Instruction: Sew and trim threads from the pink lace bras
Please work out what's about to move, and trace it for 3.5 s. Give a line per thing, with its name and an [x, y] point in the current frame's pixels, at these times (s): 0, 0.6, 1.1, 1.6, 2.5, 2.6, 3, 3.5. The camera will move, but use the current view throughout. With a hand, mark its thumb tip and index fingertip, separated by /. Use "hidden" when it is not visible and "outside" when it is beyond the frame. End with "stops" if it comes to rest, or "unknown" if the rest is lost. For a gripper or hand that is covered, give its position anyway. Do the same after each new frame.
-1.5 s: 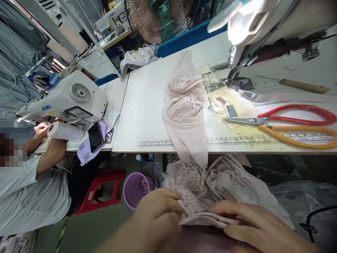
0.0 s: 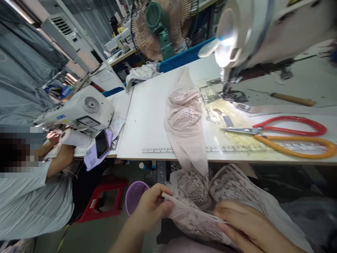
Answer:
pink lace bra: [194, 219] [192, 211] [244, 229] [251, 228] [243, 222] [244, 222] [240, 217] [197, 194]
left hand: [173, 203]/[172, 199] [189, 201]/[183, 194] [244, 218]/[242, 181] [252, 216]/[243, 175] [251, 201]/[248, 203] [250, 202]/[246, 203] [245, 195]/[235, 196] [185, 167]/[181, 169]

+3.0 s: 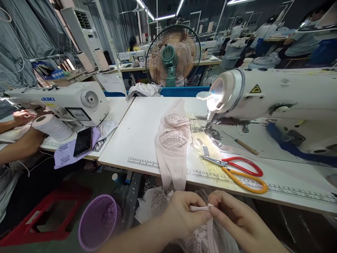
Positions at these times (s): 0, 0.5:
pink lace bra: [206, 234] [174, 209]
left hand: [212, 213]/[204, 215] [169, 181]/[164, 183]
right hand: [210, 205]/[210, 211] [189, 214]/[184, 210]

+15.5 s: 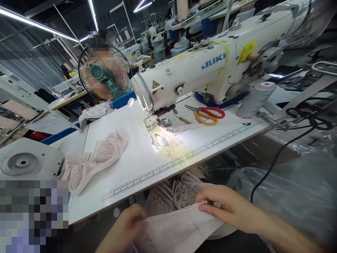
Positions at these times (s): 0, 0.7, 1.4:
pink lace bra: [179, 225] [194, 224] [199, 217]
left hand: [145, 221]/[144, 225] [195, 198]/[187, 207] [197, 194]/[186, 205]
right hand: [200, 204]/[196, 205] [206, 208]/[198, 203] [197, 194]/[204, 198]

